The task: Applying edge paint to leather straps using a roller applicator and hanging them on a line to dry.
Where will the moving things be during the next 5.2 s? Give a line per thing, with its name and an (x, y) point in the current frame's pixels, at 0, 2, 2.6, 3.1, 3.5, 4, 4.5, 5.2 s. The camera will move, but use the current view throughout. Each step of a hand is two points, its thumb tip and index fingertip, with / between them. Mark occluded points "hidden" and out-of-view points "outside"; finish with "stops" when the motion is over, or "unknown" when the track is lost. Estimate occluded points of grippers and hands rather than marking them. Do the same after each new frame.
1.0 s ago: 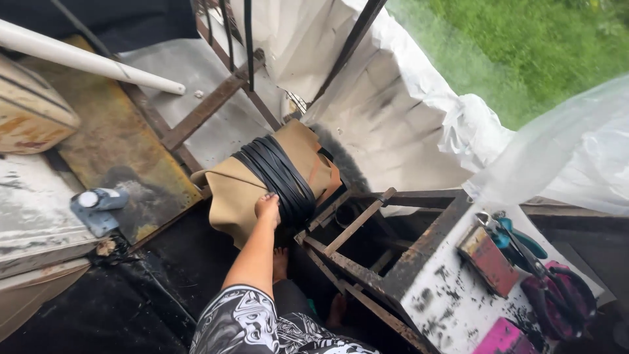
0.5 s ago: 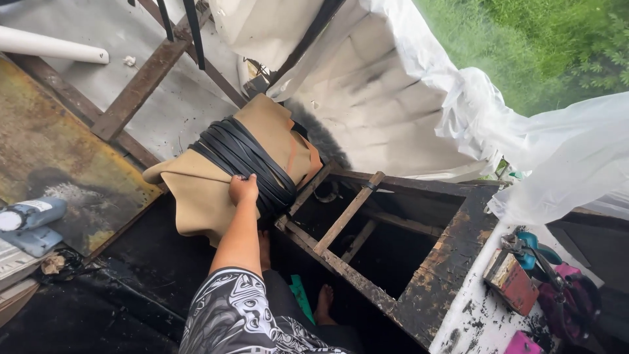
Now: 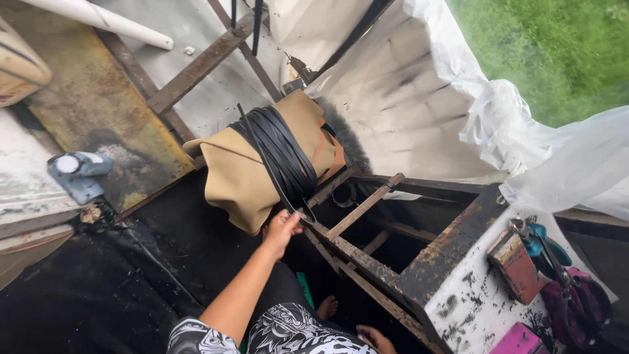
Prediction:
black leather strap: (278, 187) (377, 351) outside outside outside outside outside (530, 350)
left hand: (298, 214)/(295, 220) (258, 287)/(244, 273) outside outside outside (480, 306)/(498, 301) (500, 316)/(508, 312) (493, 302)/(505, 304)
right hand: (359, 336)/(357, 327) outside outside outside outside outside outside outside

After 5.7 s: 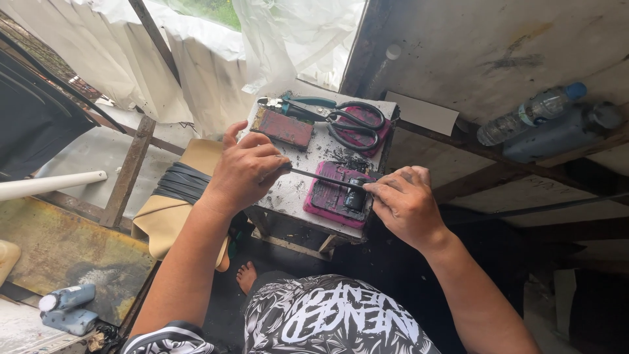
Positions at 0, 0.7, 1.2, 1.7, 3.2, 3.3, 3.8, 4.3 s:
black leather strap: (326, 179) (390, 198) (392, 198) (345, 181) (396, 202) (398, 206) (346, 182) (316, 176)
left hand: (286, 168)/(287, 165) (339, 183)/(339, 182) (358, 187)/(357, 185) (323, 181)/(324, 171) (358, 188)/(357, 185) (360, 189)/(358, 185) (319, 179)/(323, 167) (279, 165)/(279, 161)
right hand: (376, 191)/(367, 189) (435, 209)/(426, 208) (432, 209)/(425, 201) (380, 192)/(371, 189) (441, 217)/(431, 210) (439, 217)/(428, 211) (388, 193)/(379, 191) (373, 194)/(360, 190)

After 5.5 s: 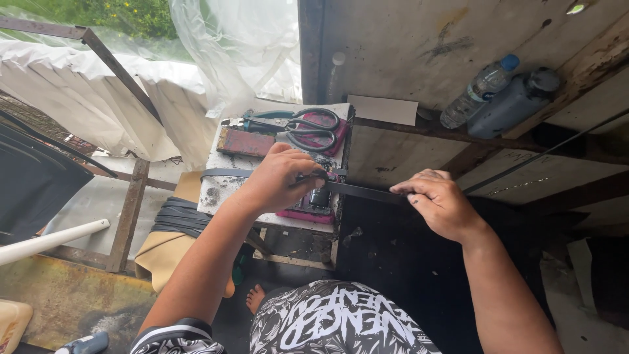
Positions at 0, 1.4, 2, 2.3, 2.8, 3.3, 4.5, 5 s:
black leather strap: (364, 193) (305, 184) (363, 191) (370, 197) (346, 191) (281, 180) (370, 198) (367, 197)
left hand: (323, 181)/(318, 180) (262, 179)/(261, 176) (315, 185)/(313, 184) (322, 185)/(321, 180) (320, 184)/(320, 177) (239, 176)/(239, 170) (316, 187)/(313, 185) (332, 185)/(325, 185)
right hand: (409, 194)/(394, 192) (360, 191)/(348, 190) (415, 201)/(405, 200) (421, 204)/(411, 201) (373, 195)/(360, 188) (340, 188)/(328, 185) (421, 206)/(413, 202) (413, 197)/(394, 194)

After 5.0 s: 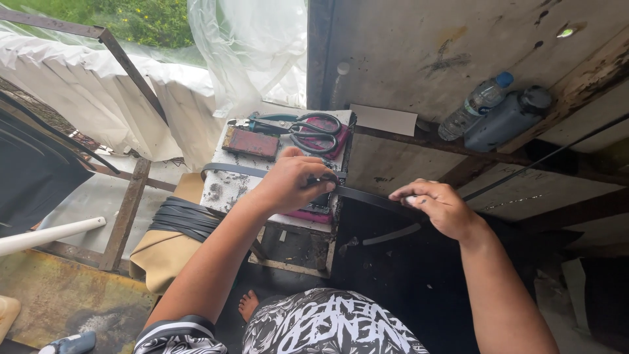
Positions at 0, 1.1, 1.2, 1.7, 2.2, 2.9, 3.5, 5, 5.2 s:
black leather strap: (368, 199) (298, 183) (305, 184) (358, 195) (374, 198) (358, 193) (287, 177) (367, 198) (368, 200)
left hand: (335, 185)/(328, 185) (255, 179)/(253, 176) (261, 179)/(259, 177) (306, 187)/(305, 186) (324, 184)/(319, 184) (331, 183)/(326, 180) (241, 173)/(239, 166) (317, 186)/(314, 182) (320, 184)/(316, 182)
right hand: (411, 200)/(393, 197) (356, 191)/(345, 188) (363, 192)/(352, 190) (412, 208)/(403, 205) (425, 205)/(419, 203) (389, 198)/(377, 192) (342, 187)/(332, 183) (419, 210)/(411, 205) (420, 210)/(410, 207)

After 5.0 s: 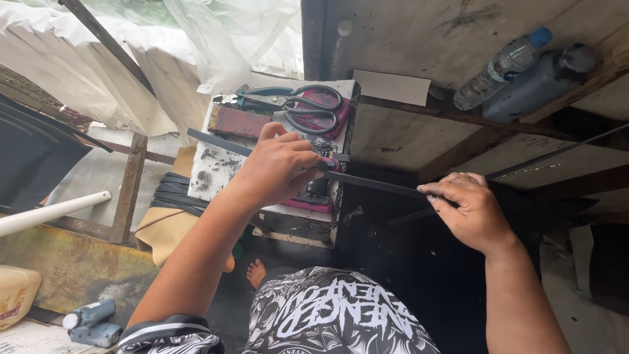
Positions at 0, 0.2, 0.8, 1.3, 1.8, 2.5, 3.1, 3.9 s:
black leather strap: (374, 184) (374, 186) (358, 177) (294, 166) (296, 168) (370, 183) (380, 180) (289, 164)
left hand: (318, 172)/(314, 168) (321, 170)/(316, 169) (334, 166)/(328, 161) (245, 159)/(244, 152) (251, 161)/(247, 163) (313, 171)/(310, 173) (327, 159)/(324, 160) (222, 161)/(223, 150)
right hand: (432, 195)/(422, 191) (433, 195)/(421, 192) (387, 181)/(372, 174) (358, 176)/(345, 170) (360, 178)/(344, 175) (426, 197)/(413, 191) (427, 179)/(406, 178) (366, 174)/(357, 170)

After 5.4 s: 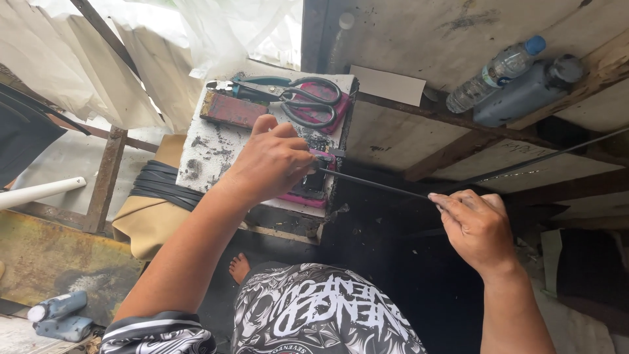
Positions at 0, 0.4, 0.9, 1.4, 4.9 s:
black leather strap: (375, 185) (366, 182) (386, 189) (405, 195) (587, 303)
left hand: (305, 167)/(304, 168) (297, 168)/(287, 166) (312, 169)/(302, 170) (328, 173)/(314, 173) unknown
right hand: (440, 203)/(432, 201) (444, 207)/(434, 202) (471, 216)/(461, 210) (493, 223)/(483, 217) (619, 333)/(619, 320)

